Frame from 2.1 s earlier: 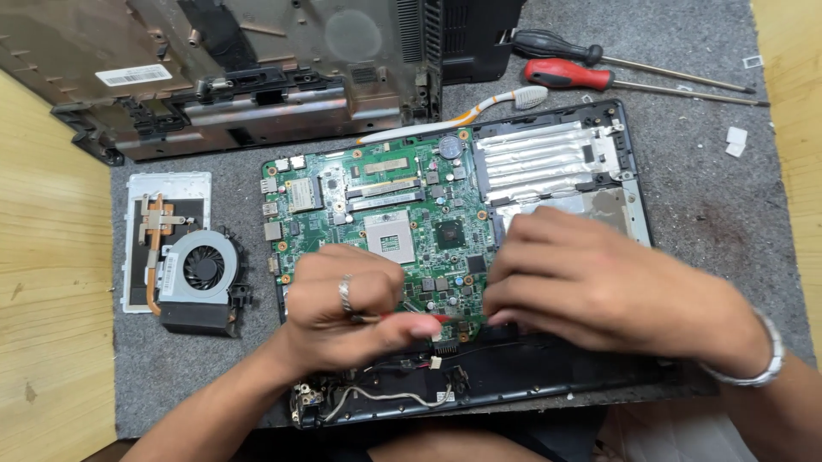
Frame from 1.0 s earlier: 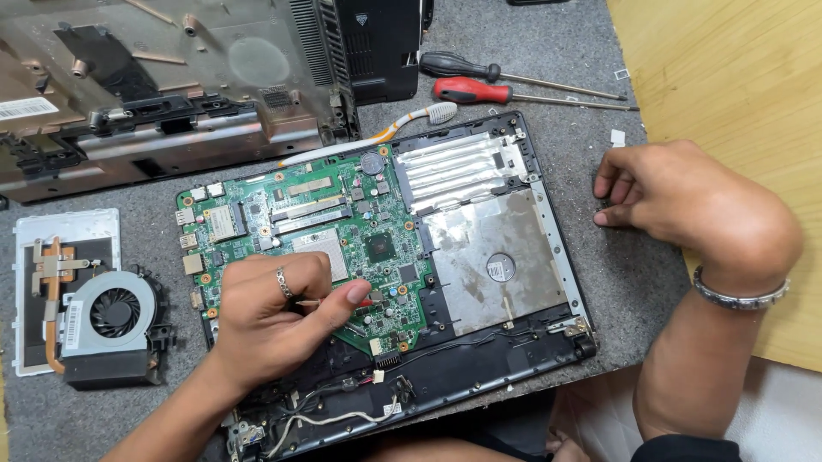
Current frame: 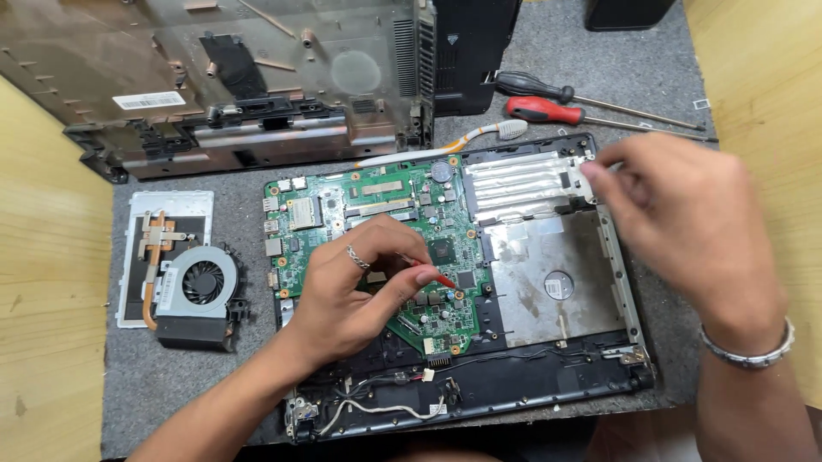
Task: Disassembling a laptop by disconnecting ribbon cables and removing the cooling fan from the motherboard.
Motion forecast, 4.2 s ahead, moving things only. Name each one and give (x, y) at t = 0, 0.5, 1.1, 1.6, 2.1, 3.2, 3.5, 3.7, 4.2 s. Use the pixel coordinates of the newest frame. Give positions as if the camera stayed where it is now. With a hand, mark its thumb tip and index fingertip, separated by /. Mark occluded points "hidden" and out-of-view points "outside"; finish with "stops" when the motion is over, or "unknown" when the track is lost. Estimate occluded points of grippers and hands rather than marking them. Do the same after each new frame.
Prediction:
small red precision screwdriver: (426, 272) (444, 284) (465, 289) hidden hidden (465, 297) (458, 292) (439, 284) (392, 264)
left hand: (432, 272)/(426, 266) (443, 288)/(455, 282) (470, 295)/(474, 290) (503, 290)/(459, 301) (492, 323)/(465, 291) (477, 308)/(466, 297) (481, 303)/(414, 310) (468, 285)/(386, 302) (433, 246)/(385, 269)
right hand: (587, 173)/(604, 173) (471, 287)/(468, 280) (461, 300)/(492, 283) (475, 301)/(492, 287) (472, 303)/(481, 289) (480, 297)/(466, 301) (473, 301)/(462, 280) (462, 294)/(470, 285) (464, 293)/(465, 284)

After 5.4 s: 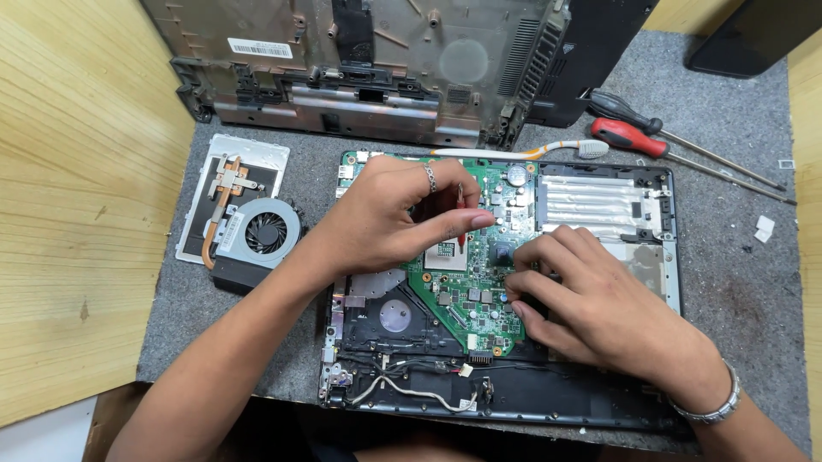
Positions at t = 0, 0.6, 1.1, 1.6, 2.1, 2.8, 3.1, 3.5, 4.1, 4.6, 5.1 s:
small red precision screwdriver: (461, 221) (466, 224) (480, 236) (511, 256) (522, 241) (558, 245) (562, 235) (566, 223) stops
left hand: (489, 221)/(471, 215) (490, 225)/(473, 220) (500, 240)/(485, 231) (523, 268)/(533, 263) (519, 249)/(531, 236) (560, 250)/(555, 248) (592, 226)/(564, 233) (579, 223)/(560, 227) (580, 224)/(562, 228) (579, 221)/(555, 222) (581, 222)/(563, 220)
right hand: (510, 302)/(514, 289) (510, 297)/(515, 287) (524, 285)/(529, 275) (557, 253)/(548, 243) (557, 254)/(555, 247) (552, 254)/(549, 240) (544, 235)/(553, 249) (549, 239)/(553, 240) (543, 230)/(547, 236) (543, 239)/(545, 236) (549, 246)/(543, 240)

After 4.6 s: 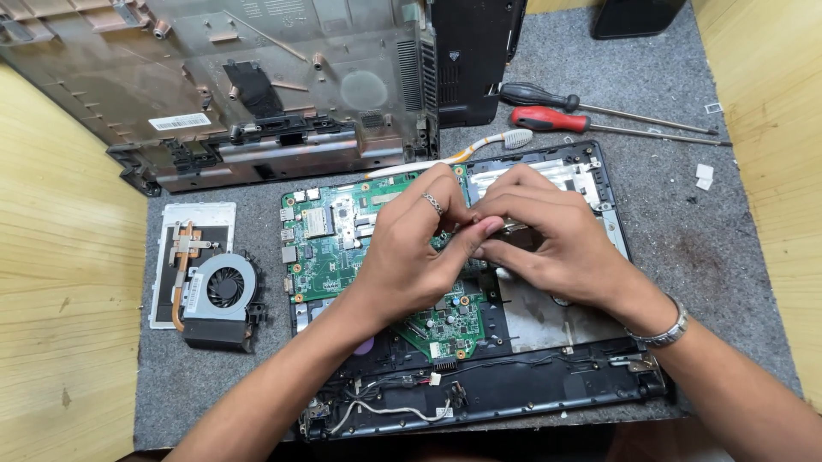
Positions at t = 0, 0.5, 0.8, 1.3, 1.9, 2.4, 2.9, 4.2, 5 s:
small red precision screwdriver: (480, 221) (483, 220) (482, 223) (473, 226) (483, 214) (461, 217) (413, 189) (397, 190) (399, 200)
left hand: (491, 215)/(468, 222) (491, 217)/(474, 219) (492, 219)/(485, 223) (496, 226)/(463, 227) (483, 221)/(505, 207) (484, 216)/(458, 222) (408, 161)/(401, 180) (394, 158)/(383, 179) (391, 193)/(409, 197)
right hand: (472, 238)/(472, 234) (481, 242)/(473, 238) (494, 228)/(485, 252) (481, 252)/(463, 228) (500, 228)/(479, 228) (472, 245)/(488, 228) (610, 159)/(617, 163) (682, 195)/(685, 201) (595, 184)/(608, 172)

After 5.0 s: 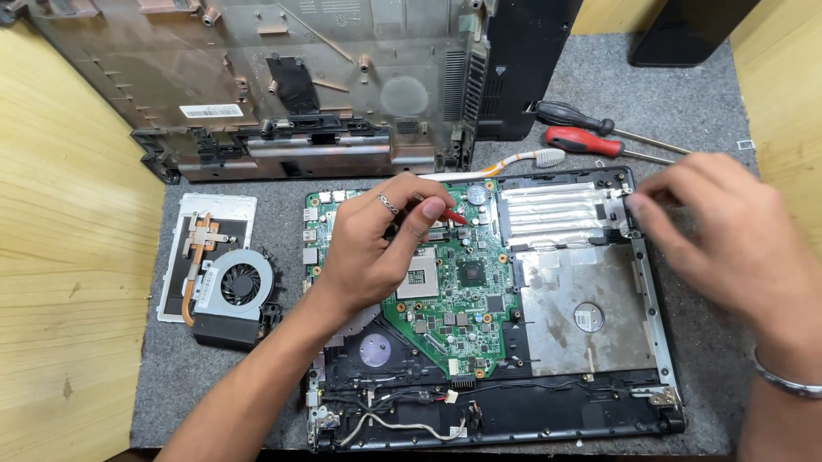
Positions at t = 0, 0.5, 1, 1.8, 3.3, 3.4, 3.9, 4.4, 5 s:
small red precision screwdriver: (441, 210) (437, 202) (439, 200) (439, 203) (406, 180) (410, 181) (383, 162) (333, 147) (327, 145)
left hand: (435, 203)/(450, 208) (430, 196)/(441, 199) (430, 195)/(441, 196) (432, 195)/(444, 200) (396, 172)/(414, 179) (398, 175)/(415, 177) (364, 150)/(385, 158) (315, 123)/(336, 142) (308, 122)/(330, 142)
right hand: (629, 209)/(642, 199) (529, 274)/(517, 251) (531, 289)/(515, 249) stops

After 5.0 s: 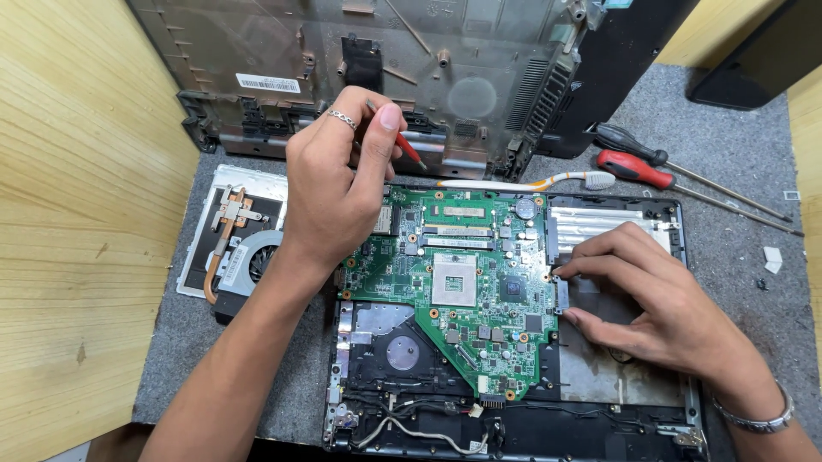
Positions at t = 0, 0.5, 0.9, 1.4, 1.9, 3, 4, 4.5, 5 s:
small red precision screwdriver: (399, 140) (402, 140) (369, 129) (343, 157) (351, 170) hidden (349, 156) (356, 158) (345, 160)
left hand: (387, 113)/(399, 137) (394, 115)/(402, 140) (353, 95)/(367, 126) (350, 127)/(345, 154) (363, 162)/(350, 172) (389, 147)/(342, 194) (371, 144)/(353, 159) (389, 160)/(349, 161) (373, 132)/(316, 174)
right hand: (566, 315)/(561, 274) (563, 319)/(559, 278) (568, 317)/(563, 274) (570, 315)/(561, 274) (568, 316)/(561, 276) (371, 220)/(388, 187) (368, 167)/(366, 178) (391, 179)/(387, 180) (360, 202)/(363, 183)

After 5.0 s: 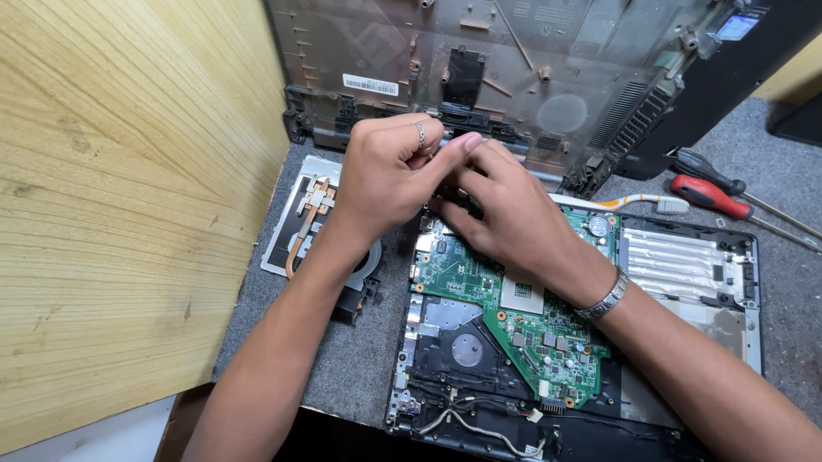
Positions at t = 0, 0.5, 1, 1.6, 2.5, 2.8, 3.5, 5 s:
small red precision screwdriver: (444, 159) (434, 160) (424, 160) (445, 162) (451, 161) (457, 160) (441, 156) (394, 151)
left hand: (472, 136)/(413, 170) (481, 139)/(415, 181) (453, 109)/(398, 161) (463, 123)/(420, 163) (495, 164)/(432, 183) (459, 156)/(470, 154) (471, 131)/(416, 178) (393, 99)/(351, 167)
right hand: (439, 201)/(444, 183) (446, 199)/(455, 191) (441, 183)/(439, 180) (449, 183)/(445, 189) (452, 195)/(456, 182) (436, 190)/(445, 189) (440, 193)/(449, 191) outside

